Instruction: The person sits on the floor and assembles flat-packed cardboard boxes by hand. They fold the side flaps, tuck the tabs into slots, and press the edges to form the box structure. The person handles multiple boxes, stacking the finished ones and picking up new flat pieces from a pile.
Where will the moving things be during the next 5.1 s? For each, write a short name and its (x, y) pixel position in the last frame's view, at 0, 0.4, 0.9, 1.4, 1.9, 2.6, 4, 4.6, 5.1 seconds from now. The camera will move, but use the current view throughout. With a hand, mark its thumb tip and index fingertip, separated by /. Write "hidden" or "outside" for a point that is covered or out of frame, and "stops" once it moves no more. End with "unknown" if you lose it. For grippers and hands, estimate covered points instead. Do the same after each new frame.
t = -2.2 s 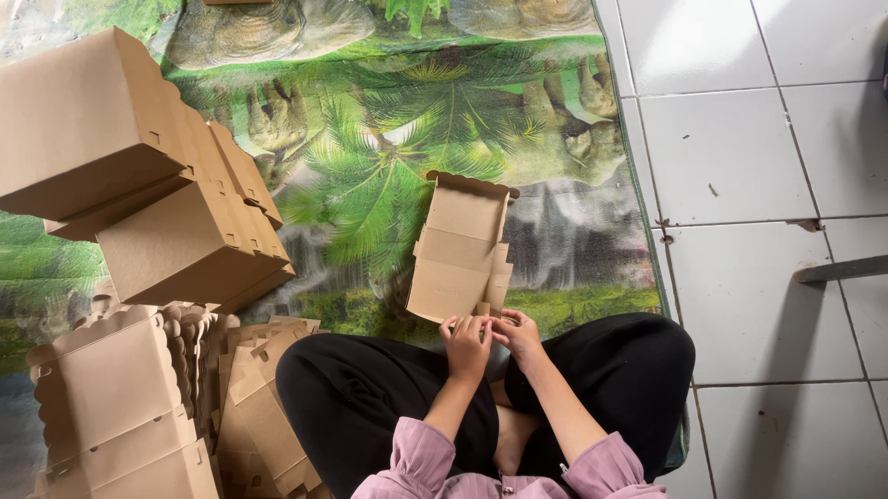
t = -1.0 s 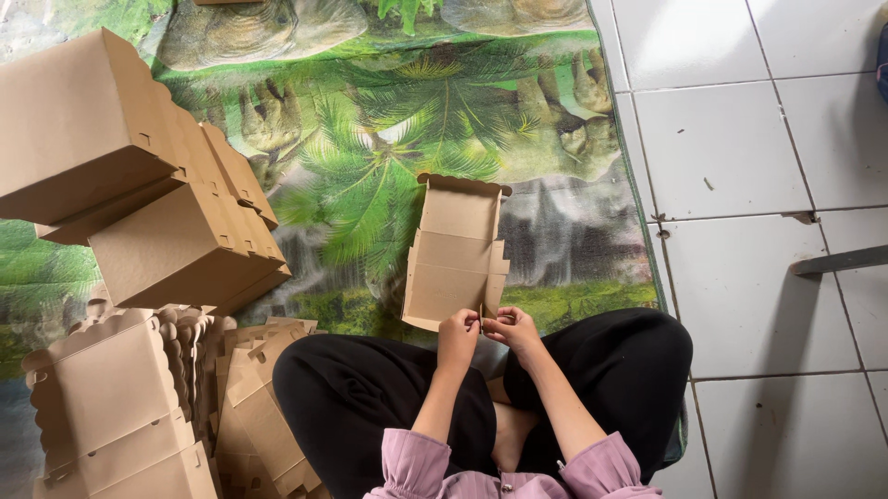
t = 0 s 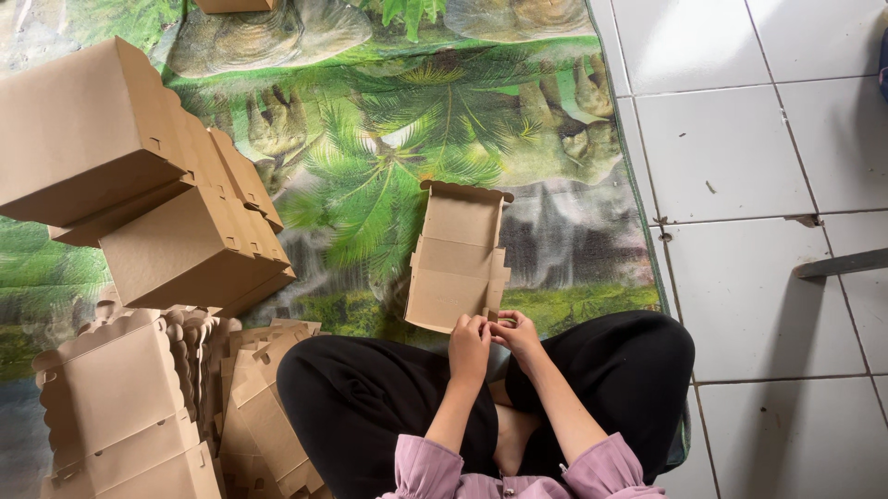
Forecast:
small brown cardboard box with scalloped lid: (458, 258) (453, 257) (455, 261) (456, 260) (459, 259) (467, 270) (479, 273) (484, 284) (486, 288)
left hand: (487, 327)/(485, 325) (485, 320)/(484, 315) (489, 324)/(491, 322) (483, 322)/(485, 319) (461, 306)/(466, 296) (432, 293)/(429, 291) (445, 297)/(439, 293) (441, 298)/(438, 294) (452, 302)/(441, 295)
right hand: (485, 323)/(497, 314) (488, 311)/(493, 311) (492, 316)/(500, 312) (485, 324)/(497, 331) (500, 324)/(504, 331) (508, 321)/(525, 337) (449, 268)/(451, 266) (455, 299)/(454, 292) (454, 305)/(453, 298)

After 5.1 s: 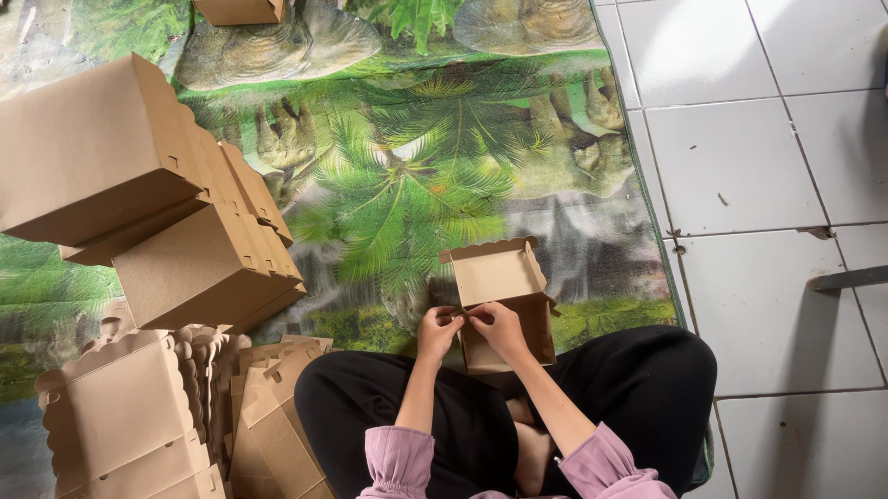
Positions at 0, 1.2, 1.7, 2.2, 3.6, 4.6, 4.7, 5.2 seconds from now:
small brown cardboard box with scalloped lid: (501, 302) (503, 307) (505, 309) (504, 310) (505, 313) (477, 303) (479, 303) (491, 299)
left hand: (466, 317)/(453, 310) (468, 320)/(458, 309) (465, 312)/(454, 309) (442, 305)/(445, 309) (446, 332)/(465, 312) (514, 353)/(518, 324) (514, 356)/(520, 331) (518, 367)/(520, 338)
right hand: (469, 321)/(468, 314) (470, 317)/(471, 316) (472, 320)/(472, 319) (476, 312)/(475, 324) (550, 325)/(551, 297) (528, 314)/(533, 323) (529, 317)/(536, 327) (540, 311)/(543, 327)

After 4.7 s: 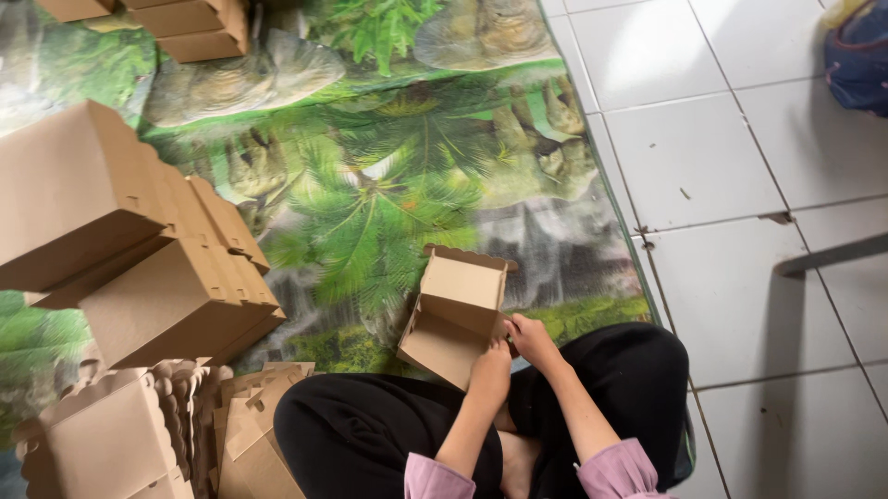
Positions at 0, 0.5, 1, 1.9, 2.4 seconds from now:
left hand: (494, 365)/(499, 339) (501, 375)/(501, 346) (499, 369)/(501, 358) (494, 329)/(488, 328) (504, 314)/(499, 308)
right hand: (506, 325)/(514, 334) (517, 318)/(521, 333) (504, 317)/(508, 316) stops

